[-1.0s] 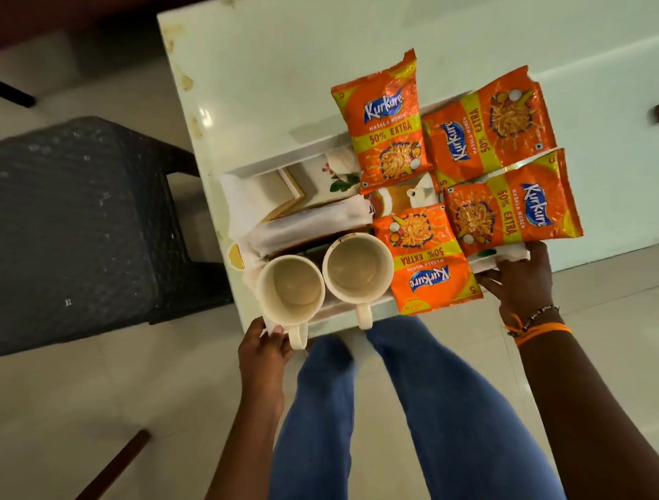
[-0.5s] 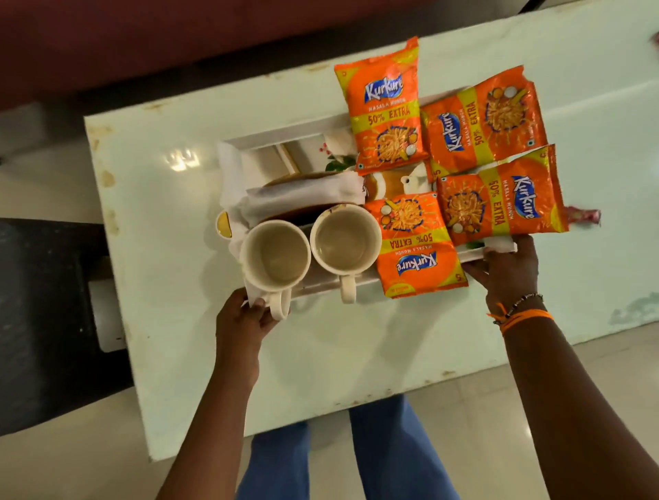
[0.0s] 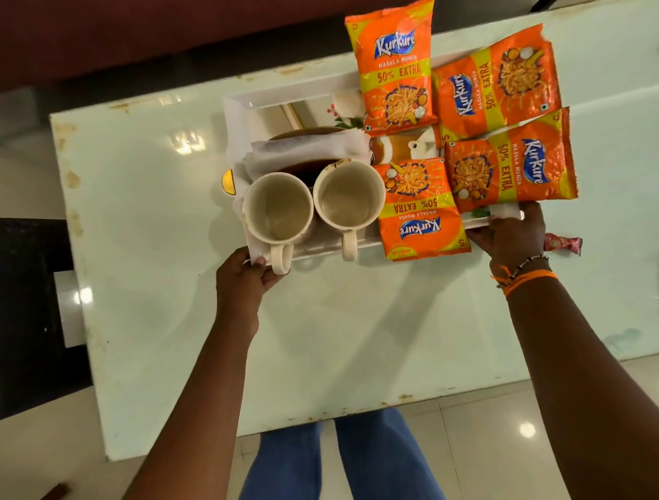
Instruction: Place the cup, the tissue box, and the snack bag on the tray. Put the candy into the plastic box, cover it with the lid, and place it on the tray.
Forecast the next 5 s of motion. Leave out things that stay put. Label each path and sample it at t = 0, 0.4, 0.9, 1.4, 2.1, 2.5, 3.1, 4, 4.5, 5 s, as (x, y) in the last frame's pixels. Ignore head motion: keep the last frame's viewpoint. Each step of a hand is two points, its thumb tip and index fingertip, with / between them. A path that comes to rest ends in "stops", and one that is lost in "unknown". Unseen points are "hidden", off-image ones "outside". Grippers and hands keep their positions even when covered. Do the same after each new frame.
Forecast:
clear plastic box: hidden hidden outside outside outside outside (626, 331) outside outside outside
pink plastic lid: hidden hidden outside outside outside outside (603, 296) (581, 298) stops
red wrapped candy: (562, 243) (562, 243) (562, 243) (562, 243) (562, 243) (562, 243) (562, 243) (650, 243) outside outside
left hand: (262, 265)/(269, 250) (267, 264)/(271, 249) (413, 360)/(431, 353) (603, 305)/(629, 301) outside/(652, 269) outside/(602, 269) (583, 357)/(543, 288) (620, 317)/(581, 250) outside outside
right hand: (486, 223)/(500, 195) (483, 221)/(501, 196) (531, 307)/(526, 291) outside outside outside outside/(650, 281) outside/(658, 235) outside outside

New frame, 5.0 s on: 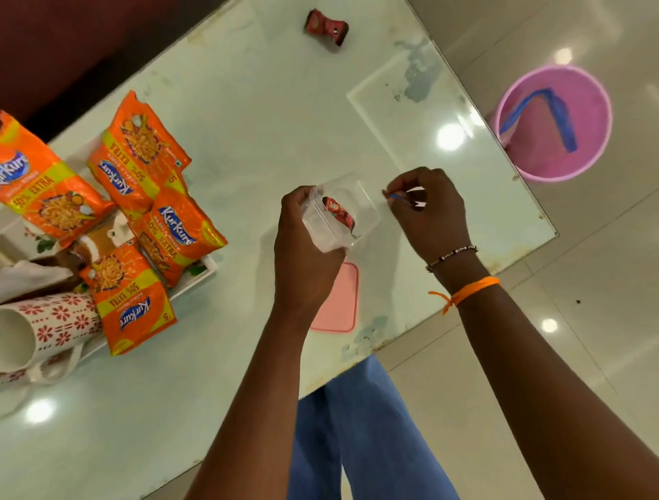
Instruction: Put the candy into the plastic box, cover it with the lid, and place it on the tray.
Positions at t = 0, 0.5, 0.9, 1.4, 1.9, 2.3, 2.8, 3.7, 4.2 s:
clear plastic box: (340, 212) (283, 193) (279, 224) (295, 260) (234, 340) (212, 357) (180, 386) (155, 390) (102, 429)
pink plastic lid: (336, 299) (336, 299) (336, 299) (336, 299) (331, 285) (332, 278) (204, 333) (177, 355) (135, 398)
red wrapped candy: (339, 212) (278, 184) (274, 215) (292, 252) (233, 331) (218, 353) (181, 371) hidden hidden
brown and gold wrapped candy: (395, 195) (294, 199) (289, 230) (308, 268) (248, 349) hidden hidden hidden hidden
red wrapped candy: (326, 27) (326, 27) (324, 44) (315, 234) (227, 342) (207, 363) (175, 382) hidden hidden
left hand: (357, 244)/(316, 190) (308, 221)/(257, 174) (307, 250)/(258, 207) (326, 283)/(276, 237) (255, 369)/(206, 324) (226, 385)/(185, 343) (170, 427)/(162, 363) (111, 377)/(125, 356) (2, 431)/(73, 423)
right hand: (392, 198)/(387, 188) (332, 101)/(324, 58) (337, 98)/(328, 50) (322, 283)/(311, 250) (307, 299)/(331, 256) (300, 276)/(327, 241) (198, 382)/(213, 359) (168, 405)/(141, 350) (107, 365)/(139, 392)

